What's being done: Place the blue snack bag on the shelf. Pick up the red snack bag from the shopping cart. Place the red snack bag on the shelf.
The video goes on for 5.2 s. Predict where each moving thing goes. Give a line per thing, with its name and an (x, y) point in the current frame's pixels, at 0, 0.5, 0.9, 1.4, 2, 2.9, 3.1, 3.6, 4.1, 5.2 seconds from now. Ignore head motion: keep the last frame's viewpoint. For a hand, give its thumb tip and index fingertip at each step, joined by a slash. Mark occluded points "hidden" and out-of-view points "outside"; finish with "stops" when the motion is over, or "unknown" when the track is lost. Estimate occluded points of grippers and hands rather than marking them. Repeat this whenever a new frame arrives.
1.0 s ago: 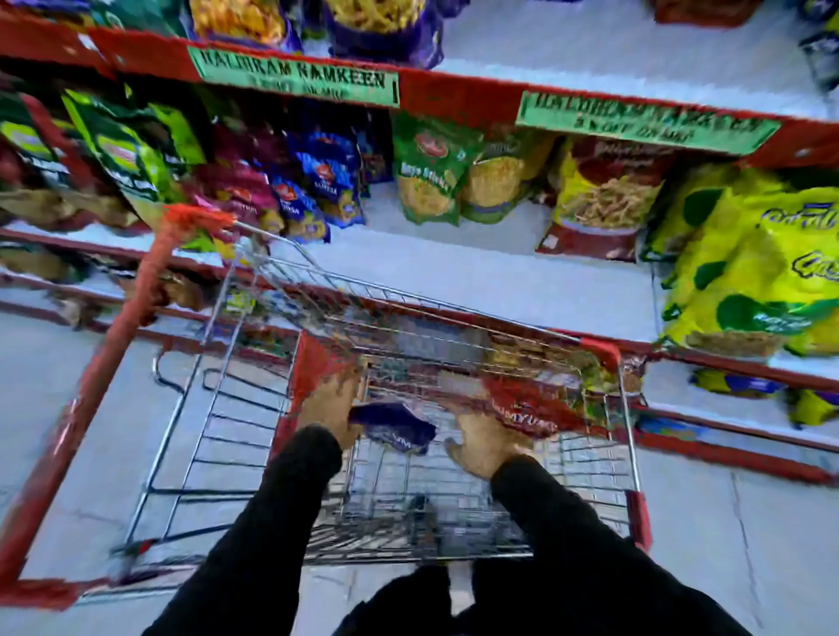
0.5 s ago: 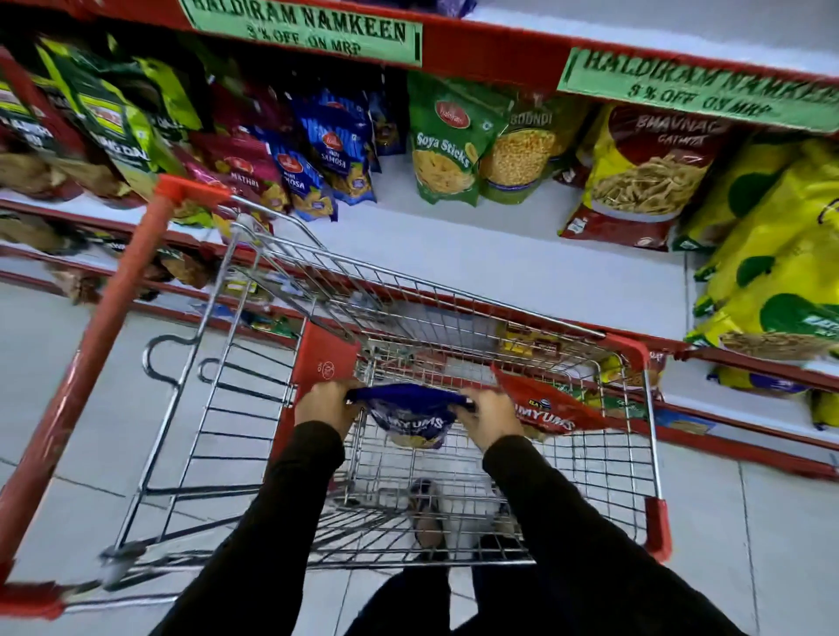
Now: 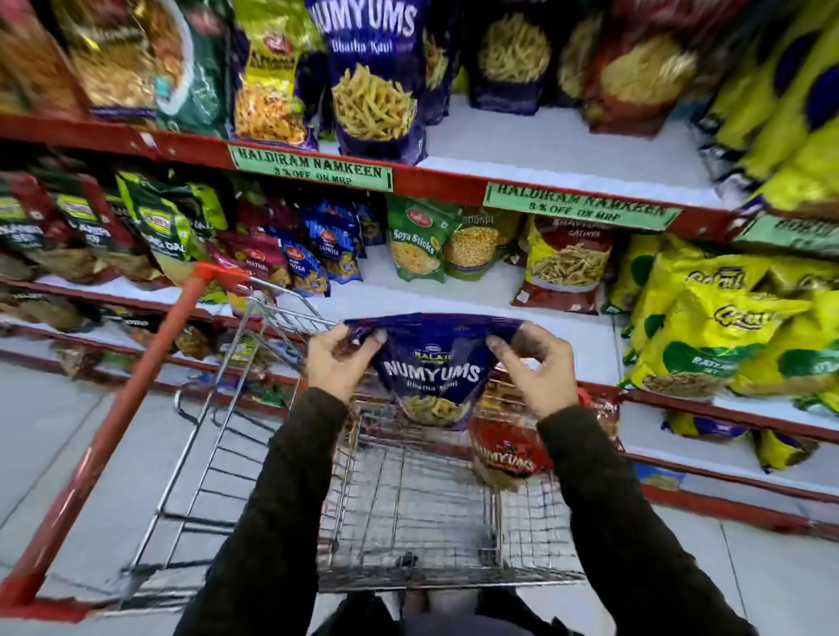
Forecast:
blue Numyums snack bag: (433, 368) (552, 125) (555, 45) (535, 50) (518, 58) stops
red Numyums snack bag: (509, 446) (509, 446) (509, 446) (509, 446) (509, 446) (509, 446) (511, 447) (521, 437) (598, 335) (701, 49)
left hand: (382, 339)/(373, 337) outside/(474, 11) outside outside/(475, 34) (466, 65)/(438, 102) (462, 421)/(461, 396) (460, 438)/(452, 416) (471, 414)/(467, 410) (530, 296)/(541, 289) outside/(629, 1)
right hand: (493, 336)/(495, 340) (666, 6)/(664, 2) outside outside/(581, 40) (555, 93)/(548, 97) (581, 457)/(564, 425) (555, 472)/(549, 453) (558, 443)/(561, 445) (658, 321)/(674, 343) (777, 4)/(776, 12)

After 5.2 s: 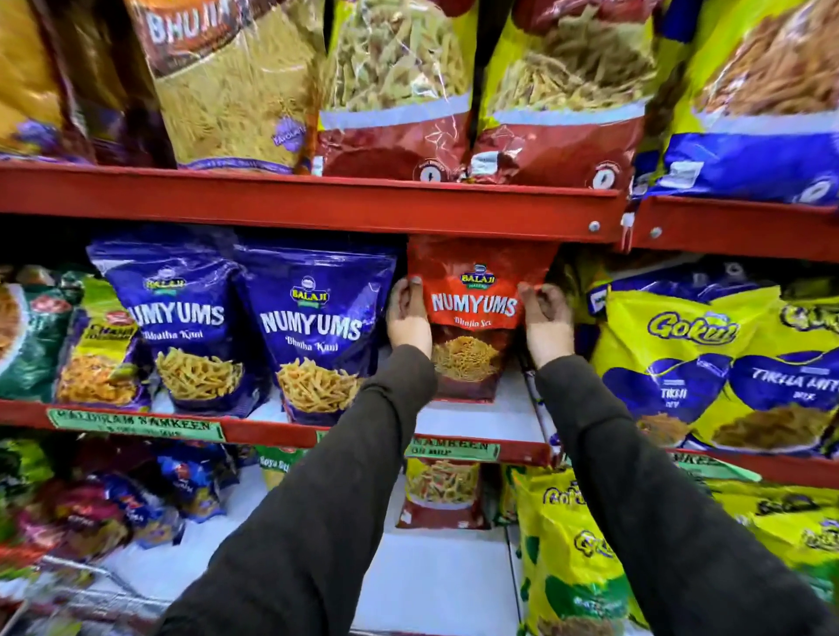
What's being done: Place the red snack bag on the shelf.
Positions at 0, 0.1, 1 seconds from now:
red Numyums snack bag: (472, 319) (469, 318) (469, 336)
left hand: (420, 284)/(414, 284) (415, 290)/(411, 296) (424, 369)/(415, 372)
right hand: (516, 289)/(519, 293) (507, 303)/(504, 309) (500, 388)/(507, 379)

